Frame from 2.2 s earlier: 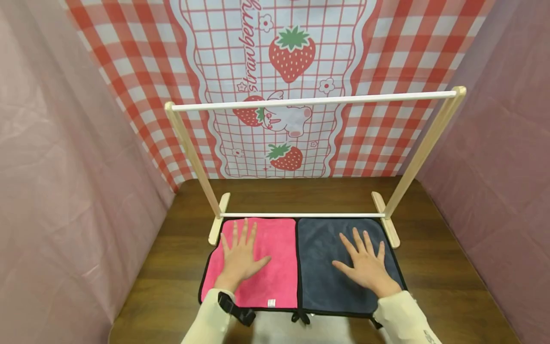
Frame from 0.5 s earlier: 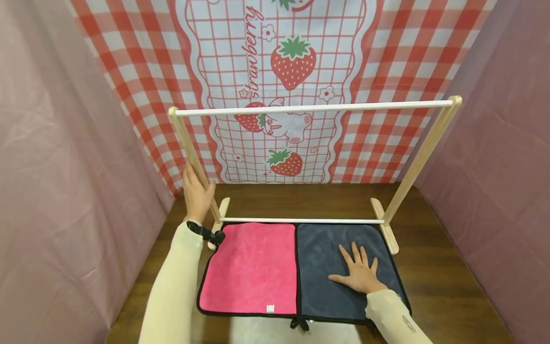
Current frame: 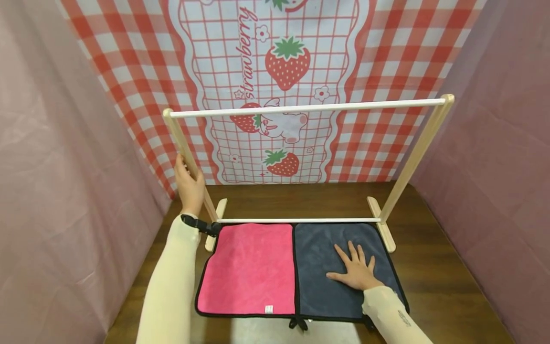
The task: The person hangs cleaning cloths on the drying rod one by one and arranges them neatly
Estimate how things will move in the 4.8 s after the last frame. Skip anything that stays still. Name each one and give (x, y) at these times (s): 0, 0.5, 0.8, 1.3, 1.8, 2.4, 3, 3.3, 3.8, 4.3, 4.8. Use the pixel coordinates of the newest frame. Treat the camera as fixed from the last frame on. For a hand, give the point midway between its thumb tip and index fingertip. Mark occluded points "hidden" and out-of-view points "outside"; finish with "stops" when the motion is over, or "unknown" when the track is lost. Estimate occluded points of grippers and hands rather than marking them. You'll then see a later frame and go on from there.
dark gray cleaning cloth: (345, 270) (346, 268) (346, 263) (347, 258) (347, 257) (345, 256) (346, 244) (346, 233) (350, 209) (355, 189) (360, 163)
right hand: (336, 259) (337, 256) (340, 250) (349, 247) (347, 245) (348, 241) (351, 227) (350, 215) (357, 192) (364, 169) (375, 141)

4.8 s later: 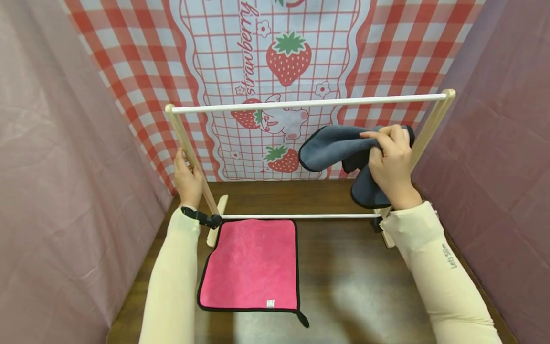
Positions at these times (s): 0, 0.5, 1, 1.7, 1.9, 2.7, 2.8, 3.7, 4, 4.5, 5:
dark gray cleaning cloth: (362, 158) (365, 121) (365, 93) (362, 89) (363, 94) (369, 114) (369, 115) (370, 115) (370, 118) (373, 120) (378, 122)
left hand: (194, 158) (194, 158) (194, 158) (195, 158) (194, 158) (214, 160) (231, 158) (339, 130) (350, 128) (351, 121) (350, 121)
right hand: (376, 137) (384, 97) (380, 58) (370, 53) (365, 62) (358, 89) (357, 90) (358, 90) (357, 90) (369, 77) (435, 74)

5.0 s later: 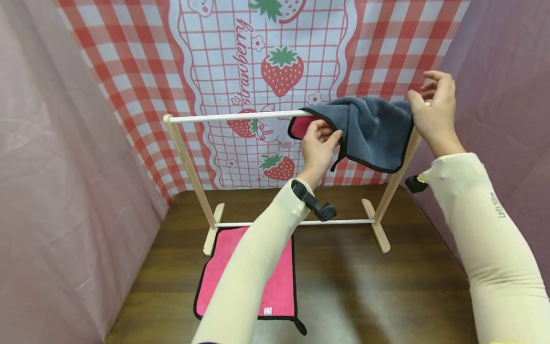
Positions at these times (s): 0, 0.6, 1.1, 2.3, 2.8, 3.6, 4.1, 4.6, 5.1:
left hand: (340, 128) (337, 127) (326, 113) (301, 129) (302, 134) (286, 173) (269, 203) (240, 223) (215, 220)
right hand: (418, 84) (406, 125) (425, 98) (429, 113) (427, 117) (415, 160) (391, 198) (355, 232) (326, 243)

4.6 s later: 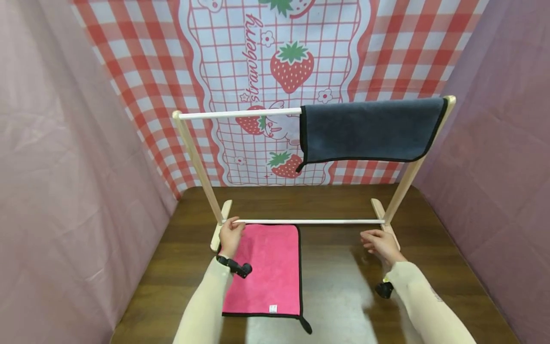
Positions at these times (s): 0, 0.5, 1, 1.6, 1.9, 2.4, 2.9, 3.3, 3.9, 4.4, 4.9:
pink cleaning cloth: (257, 270) (257, 270) (257, 270) (257, 270) (257, 270) (258, 262) (260, 260) (263, 265) (267, 264) (268, 263) (268, 255)
left hand: (247, 221) (223, 217) (206, 184) (207, 167) stops
right hand: (364, 233) (334, 242) (300, 253) (269, 274) (268, 273) (268, 263) (283, 258) (286, 262) (285, 267) (286, 265) (284, 254)

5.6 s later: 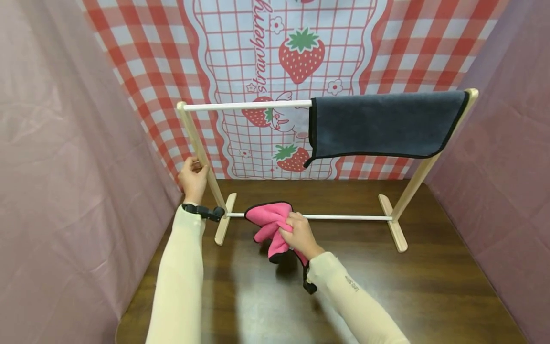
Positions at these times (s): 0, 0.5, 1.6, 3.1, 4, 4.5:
pink cleaning cloth: (276, 228) (272, 208) (261, 163) (252, 98) (256, 114) (256, 118)
right hand: (290, 229) (288, 210) (283, 166) (270, 85) (278, 96) (277, 105)

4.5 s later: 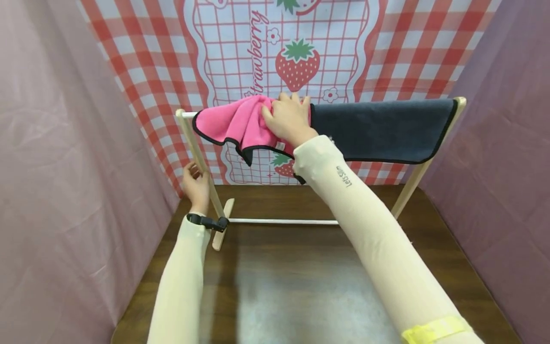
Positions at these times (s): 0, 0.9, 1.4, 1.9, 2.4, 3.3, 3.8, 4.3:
pink cleaning cloth: (253, 124) (254, 125) (252, 124) (258, 124) (260, 126) (256, 119) (248, 134) (247, 139)
left hand: (208, 167) (239, 144) (220, 121) (214, 106) (212, 105) (197, 101) (187, 112) (189, 118)
right hand: (273, 112) (273, 109) (271, 106) (301, 80) (319, 105) (316, 87) (311, 109) (314, 120)

